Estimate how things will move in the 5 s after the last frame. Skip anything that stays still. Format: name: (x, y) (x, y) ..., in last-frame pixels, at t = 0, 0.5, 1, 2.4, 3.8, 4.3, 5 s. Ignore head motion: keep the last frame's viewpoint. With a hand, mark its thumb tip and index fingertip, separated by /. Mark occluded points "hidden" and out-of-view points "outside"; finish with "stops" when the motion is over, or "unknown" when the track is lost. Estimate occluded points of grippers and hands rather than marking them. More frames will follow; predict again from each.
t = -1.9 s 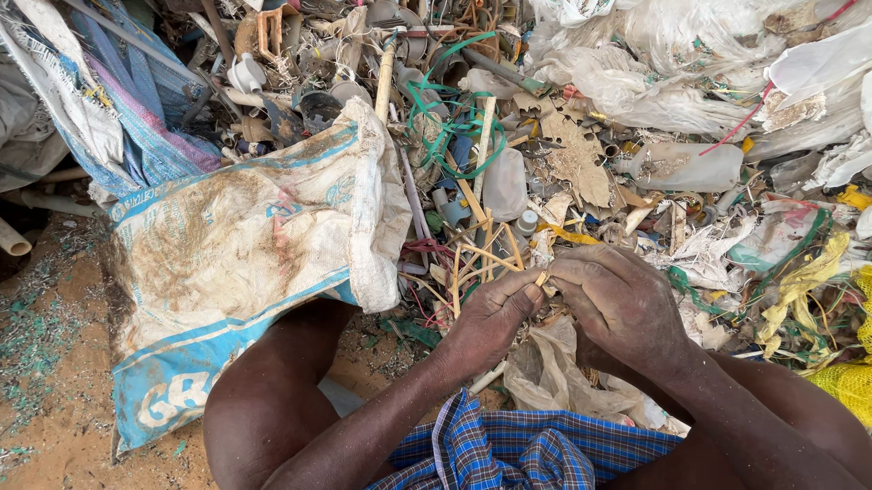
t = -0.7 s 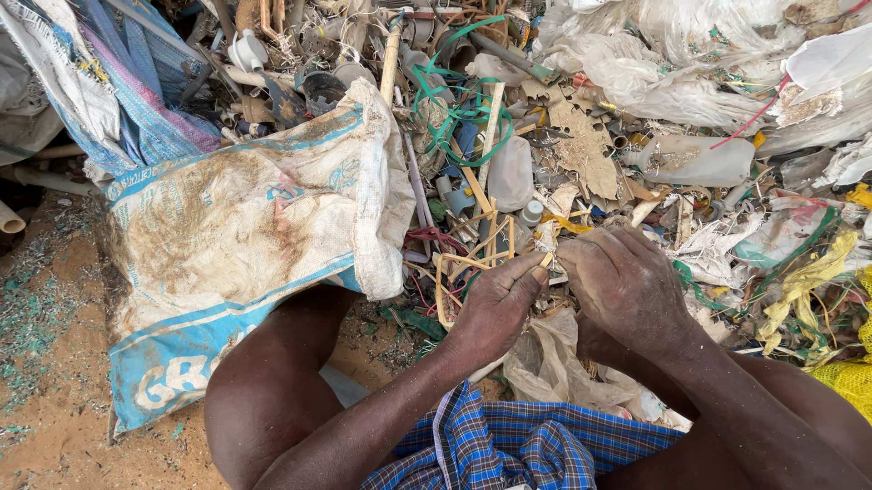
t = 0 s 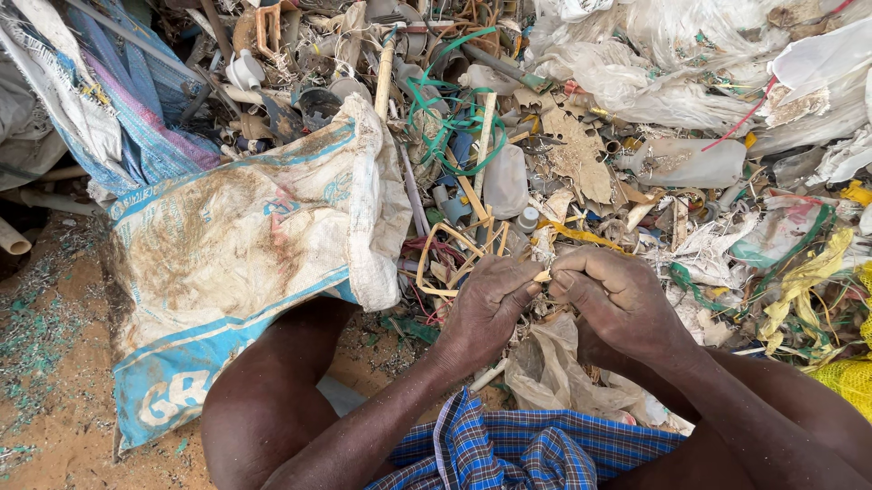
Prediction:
bent pale yellow plastic strip: (459, 245) (456, 244) (453, 242) (482, 242) (454, 241) stops

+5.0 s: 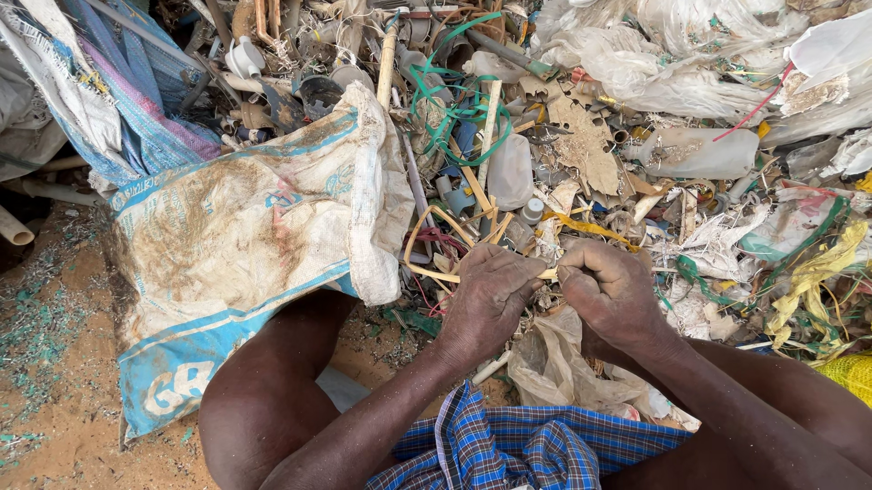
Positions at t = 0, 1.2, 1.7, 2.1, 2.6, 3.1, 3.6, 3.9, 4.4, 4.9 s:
bent pale yellow plastic strip: (455, 231) (457, 234) (515, 249) (515, 248) (506, 238) (502, 232) (515, 243) (516, 249) (514, 255) (516, 283)
left hand: (541, 284)/(549, 266) (524, 266)/(527, 245) (498, 245)/(503, 227) (517, 260)/(520, 242) (523, 266)/(530, 246) (519, 255)/(530, 250) (516, 248)/(527, 263) (519, 249)/(531, 255) (514, 245)/(522, 264) (503, 236)/(517, 251)
right hand: (567, 276)/(566, 281) (546, 279)/(545, 290) (559, 265)/(545, 259) (545, 266)/(535, 262) (534, 269)/(524, 271) (531, 270)/(528, 273) (530, 277)/(524, 270) (530, 280)/(525, 275) (530, 296)/(523, 285) (523, 345)/(512, 336)

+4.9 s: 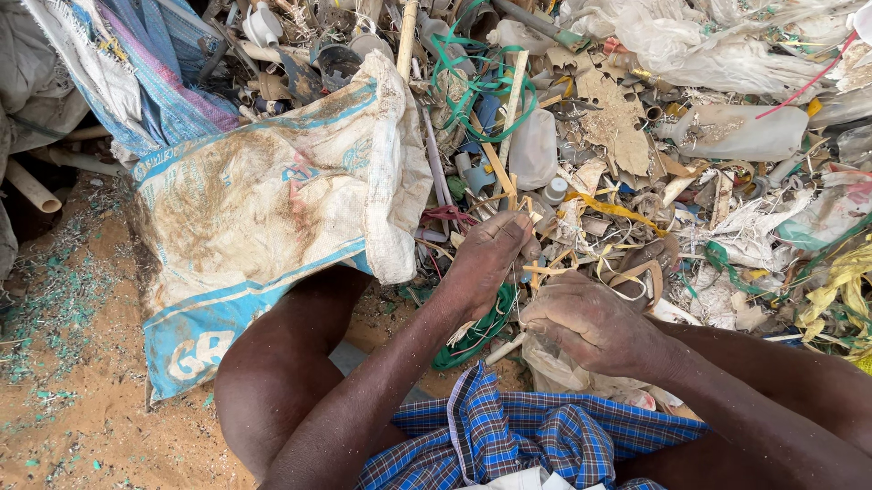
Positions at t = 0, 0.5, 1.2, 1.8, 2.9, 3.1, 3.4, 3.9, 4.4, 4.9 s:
bent pale yellow plastic strip: (533, 267) (512, 270) (511, 278) (515, 267) (518, 254) (505, 255) (499, 247) (538, 243) (539, 223) (550, 215)
thin white cord: hidden hidden hidden hidden hidden hidden (508, 273) (569, 222) (560, 243) (545, 270)
left hand: (521, 218)/(535, 234) (520, 208)/(535, 219) (511, 198)/(526, 213) (494, 198)/(512, 210) (500, 208)/(520, 214) (484, 203)/(504, 211) (492, 207)/(507, 206) (530, 255)/(532, 248) (527, 240)/(539, 244) (526, 241)/(534, 235)
right hand: (538, 330)/(527, 320) (557, 308)/(541, 308) (562, 327)/(553, 334) (582, 267)/(569, 238) (499, 298)/(512, 298) (505, 301)/(515, 299) (522, 286)/(515, 286) (579, 233)/(553, 237) (578, 267)/(565, 257) (558, 283)/(538, 282)

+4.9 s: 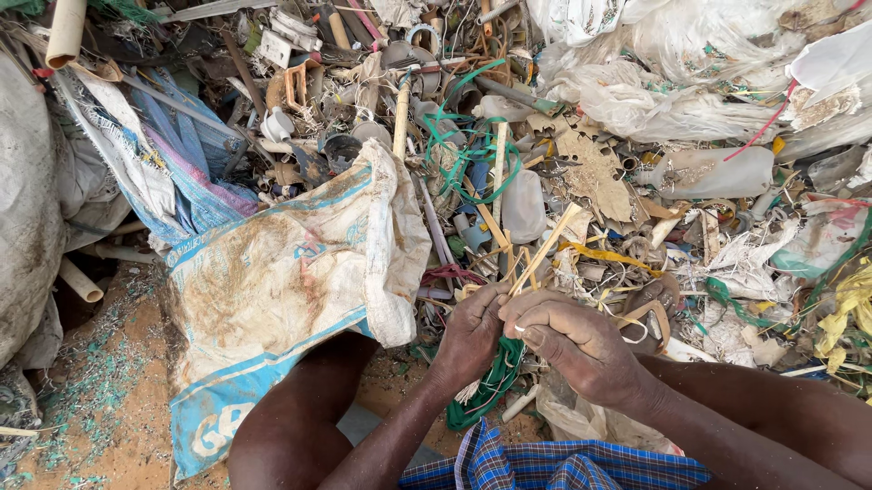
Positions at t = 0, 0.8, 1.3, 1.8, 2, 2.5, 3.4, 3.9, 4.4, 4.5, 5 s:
bent pale yellow plastic strip: (526, 271) (512, 278) (509, 275) (485, 270) (477, 276) (470, 255) (452, 265) (460, 269) (411, 264) (412, 265) (416, 251)
thin white cord: (518, 324) (510, 328) (496, 320) (478, 341) (483, 351) (509, 392) (642, 405) (713, 381) (698, 298) (685, 302) (661, 289)
left hand: (506, 297)/(515, 290) (502, 297)/(512, 314) (487, 267)/(497, 289) (449, 227)/(464, 240) (433, 216)/(447, 232) (415, 204)/(424, 216) (342, 186)/(364, 201) (338, 187)/(362, 198) (315, 188)/(337, 190) (322, 188)/(344, 189) (354, 186)/(376, 195)
right hand: (529, 335)/(514, 335) (506, 385)/(497, 390) (499, 386)/(497, 389) (503, 447)/(503, 447) (524, 464)/(524, 468) (535, 450)/(536, 455) (596, 379)/(589, 391) (736, 321)/(712, 334) (836, 290)/(801, 301) (833, 287)/(796, 300) (745, 288)/(744, 277)

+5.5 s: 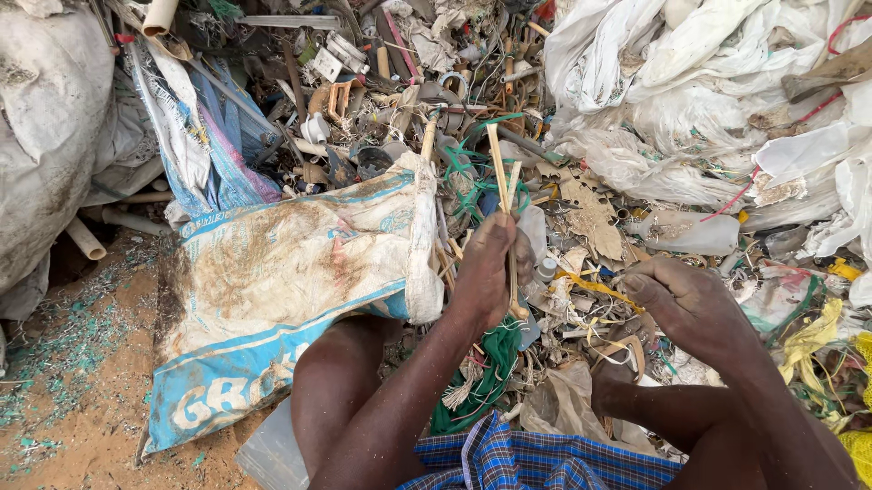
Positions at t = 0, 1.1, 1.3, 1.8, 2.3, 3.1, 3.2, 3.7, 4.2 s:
bent pale yellow plastic strip: (511, 252) (582, 278) (580, 281) (569, 313) (559, 333) (551, 330) (551, 329) (532, 294) (530, 278)
left hand: (502, 219)/(520, 231) (572, 294)/(584, 298) (570, 294)/(580, 305) (573, 296)/(575, 321) (579, 301)/(580, 305) (566, 297)/(573, 312) (564, 297)/(572, 311) (575, 330)/(584, 335) (580, 362)/(580, 365)
right hand: (632, 284)/(632, 283) (592, 286)/(583, 281) (594, 283)/(582, 279) (598, 284)/(577, 279) (584, 291)/(576, 287) (577, 297)/(566, 293) (574, 298)/(564, 292) (588, 319)/(574, 306) (608, 357)/(580, 341)

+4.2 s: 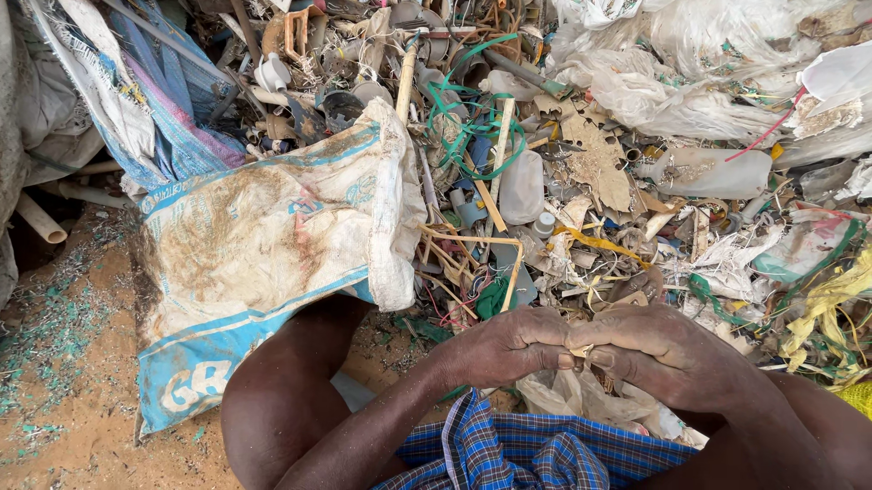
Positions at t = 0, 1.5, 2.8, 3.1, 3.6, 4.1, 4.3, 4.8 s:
bent pale yellow plastic strip: (515, 265) (487, 263) (461, 231) (458, 229) (456, 227) (455, 226) (454, 226) (457, 240)
left hand: (570, 363)/(572, 361) (561, 351)/(581, 332) (547, 330)/(559, 310) (544, 332)/(553, 312) (529, 331)/(551, 310) (540, 327)/(552, 305) (541, 327)/(554, 306) (538, 317)/(555, 298)
right hand: (601, 361)/(571, 338) (596, 354)/(577, 347) (590, 330)/(578, 324) (588, 330)/(576, 328) (585, 332)/(577, 327) (585, 320)/(576, 329) stops

